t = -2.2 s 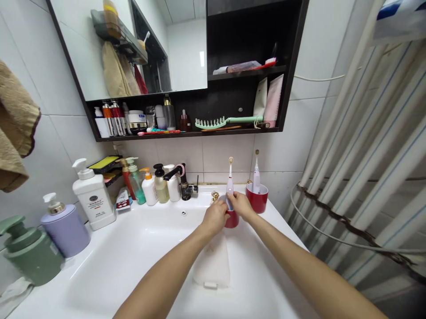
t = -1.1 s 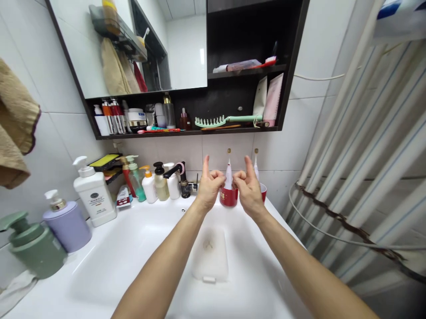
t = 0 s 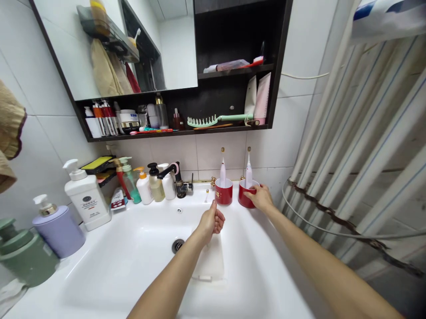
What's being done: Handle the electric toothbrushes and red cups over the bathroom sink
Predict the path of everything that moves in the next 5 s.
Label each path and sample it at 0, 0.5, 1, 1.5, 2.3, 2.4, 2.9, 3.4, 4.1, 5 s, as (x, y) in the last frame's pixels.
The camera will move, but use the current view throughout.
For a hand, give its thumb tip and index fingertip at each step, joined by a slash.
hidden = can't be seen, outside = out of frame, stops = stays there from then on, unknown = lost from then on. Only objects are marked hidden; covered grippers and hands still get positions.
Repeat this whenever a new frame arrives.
red cup with gold ornament: (248, 194) (241, 225) (205, 241) (201, 240) (204, 234) stops
cartoon-printed electric toothbrush: (248, 175) (239, 206) (193, 225) (174, 217) (189, 235) (188, 244) (188, 243) (185, 243) (187, 237) (198, 223)
toothbrush head: (249, 152) (238, 168) (189, 189) (162, 180) (176, 199) (176, 200) (175, 200) (175, 201) (176, 203) (197, 192)
left hand: (214, 198)/(222, 219) (218, 209)/(218, 210) (200, 212)/(201, 213) (179, 201)/(180, 201) (184, 207)/(186, 208) (184, 208)/(185, 208) (182, 208)/(183, 208) (181, 208)/(182, 208) (181, 209)/(183, 209) (200, 198)/(197, 199)
right hand: (246, 191)/(249, 190) (240, 225)/(244, 226) (207, 244)/(210, 247) (206, 242)/(205, 235) (203, 250)/(204, 252) (201, 251)/(204, 257) (201, 249)/(204, 256) (201, 249)/(203, 256) (204, 249)/(205, 255) (208, 239)/(208, 243)

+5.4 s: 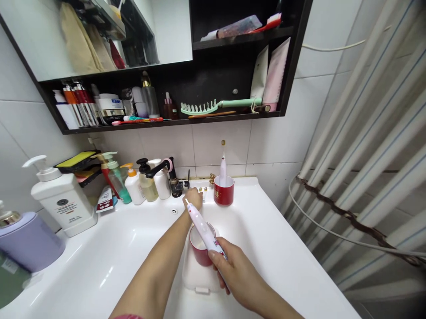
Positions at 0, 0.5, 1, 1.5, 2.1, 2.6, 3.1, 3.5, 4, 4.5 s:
cartoon-printed electric toothbrush: (206, 237) (209, 238) (192, 261) (195, 260) (198, 266) (198, 264) (199, 264) (199, 265) (196, 263) (197, 256)
toothbrush head: (205, 192) (192, 202) (174, 217) (171, 208) (172, 206) (170, 205) (171, 206) (172, 206) (172, 202) (172, 200)
right hand: (210, 251)/(210, 259) (212, 249)/(211, 256) (197, 273)/(199, 281) (197, 271)/(199, 278) (196, 270)/(199, 279) (197, 271)/(199, 279) (197, 269)/(199, 279) (198, 270)/(199, 280) (193, 271)/(196, 275) (196, 266)/(196, 267)

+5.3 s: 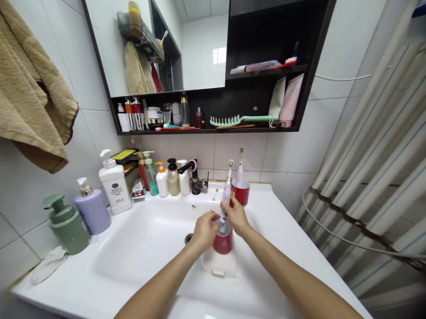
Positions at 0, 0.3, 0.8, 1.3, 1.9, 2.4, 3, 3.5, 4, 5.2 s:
red cup with gold ornament: (240, 193) (240, 193) (240, 193) (240, 193) (239, 211) (228, 242) (226, 231) stops
red cup with gold ornament: (223, 241) (226, 243) (274, 222) (271, 198) (265, 197) stops
pink-blue electric toothbrush: (240, 175) (240, 175) (240, 175) (240, 175) (239, 191) (221, 216) (233, 214) (233, 250) (225, 243) (226, 249)
cartoon-printed electric toothbrush: (226, 204) (221, 216) (268, 192) (267, 178) stops
toothbrush head: (230, 167) (220, 186) (267, 162) (267, 155) stops
toothbrush head: (241, 153) (241, 153) (241, 153) (241, 153) (242, 165) (216, 186) (220, 166) (207, 199) (198, 198) (194, 199)
left hand: (219, 224)/(221, 218) (219, 241)/(223, 240) (266, 219)/(268, 219) (265, 196)/(267, 192) (237, 214)/(238, 212) (225, 243)/(227, 239) (213, 203)/(214, 201) (214, 207)/(216, 208) (206, 204)/(208, 206) (200, 204)/(203, 205)
right hand: (222, 202)/(221, 200) (219, 214)/(218, 217) (262, 193)/(262, 199) (263, 179)/(261, 178) (245, 195)/(245, 190) (221, 221)/(221, 216) (230, 208)/(224, 203) (225, 237)/(224, 245) (222, 240)/(221, 247) (223, 243)/(224, 252)

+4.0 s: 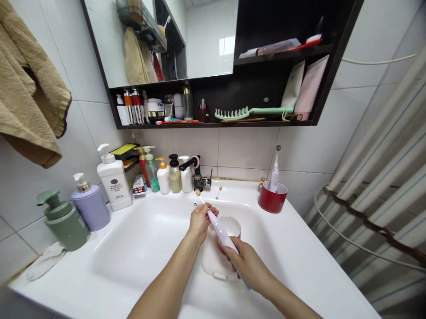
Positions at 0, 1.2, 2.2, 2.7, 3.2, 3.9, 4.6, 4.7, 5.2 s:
pink-blue electric toothbrush: (228, 247) (229, 254) (236, 236) (234, 241) (229, 250) stops
toothbrush head: (219, 191) (219, 191) (214, 190) (211, 189) (203, 195) (202, 195) (205, 195) stops
toothbrush head: (200, 197) (196, 198) (232, 188) (228, 192) stops
left hand: (208, 204)/(210, 206) (202, 203)/(205, 205) (228, 195)/(226, 193) (214, 197)/(214, 198) (210, 203)/(208, 203) (211, 202)/(210, 205) (214, 204)/(216, 207) stops
right hand: (225, 246)/(224, 252) (226, 249)/(227, 259) (237, 231)/(235, 241) (235, 238)/(231, 243) (227, 250)/(222, 250) (227, 247)/(224, 251) (229, 246)/(224, 247) stops

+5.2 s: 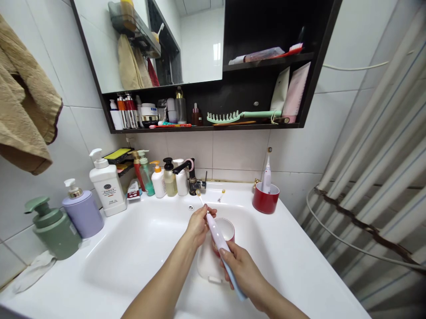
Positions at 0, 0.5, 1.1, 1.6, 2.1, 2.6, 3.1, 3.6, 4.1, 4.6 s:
red cup with gold ornament: (224, 235) (224, 235) (224, 235) (224, 235) (224, 235) (231, 239) (242, 198) (239, 194) stops
red cup with gold ornament: (266, 198) (266, 198) (266, 198) (266, 198) (266, 198) (266, 198) (266, 198) (266, 198) (266, 198) (254, 211)
pink-blue electric toothbrush: (224, 252) (224, 252) (223, 250) (225, 253) (226, 211) (227, 213) (240, 175) (245, 172) stops
toothbrush head: (200, 197) (202, 197) (202, 195) (205, 195) (230, 169) (226, 179) (243, 152) (249, 153) stops
left hand: (208, 204)/(211, 210) (208, 205)/(211, 211) (209, 204)/(211, 209) (211, 203)/(214, 209) (216, 227)/(220, 223) (225, 235)/(228, 233) (239, 194)/(241, 192) (232, 186)/(228, 173) (239, 181)/(224, 161) (231, 178)/(244, 204)
right hand: (220, 246)/(217, 250) (220, 246)/(219, 254) (220, 245)/(218, 251) (221, 245)/(219, 256) (221, 205)/(221, 205) (224, 208)/(223, 212) (238, 177)/(238, 176) (241, 172)/(247, 163) (249, 178)/(253, 158) unknown

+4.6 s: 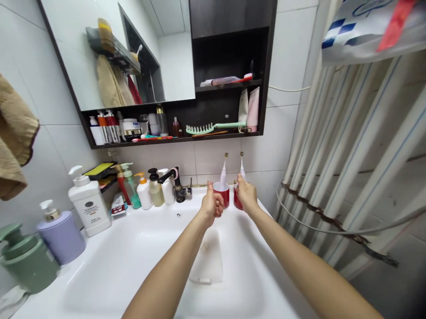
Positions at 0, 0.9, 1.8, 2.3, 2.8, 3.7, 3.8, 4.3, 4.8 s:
red cup with gold ornament: (232, 208) (217, 231) (210, 238) stops
cartoon-printed electric toothbrush: (242, 173) (214, 203) (202, 225) (213, 252) (207, 250) (208, 255) (209, 257) (213, 254) (212, 239)
toothbrush head: (242, 157) (210, 175) (181, 184) (188, 204) (183, 207) (181, 208) (181, 208) (186, 201) (201, 194)
left hand: (208, 181)/(220, 202) (218, 202)/(214, 198) (194, 202)/(194, 202) (195, 213)/(197, 213) (190, 214)/(191, 215) (188, 215)/(189, 214) (188, 215)/(189, 215) (190, 207)/(191, 208) (200, 201)/(198, 202)

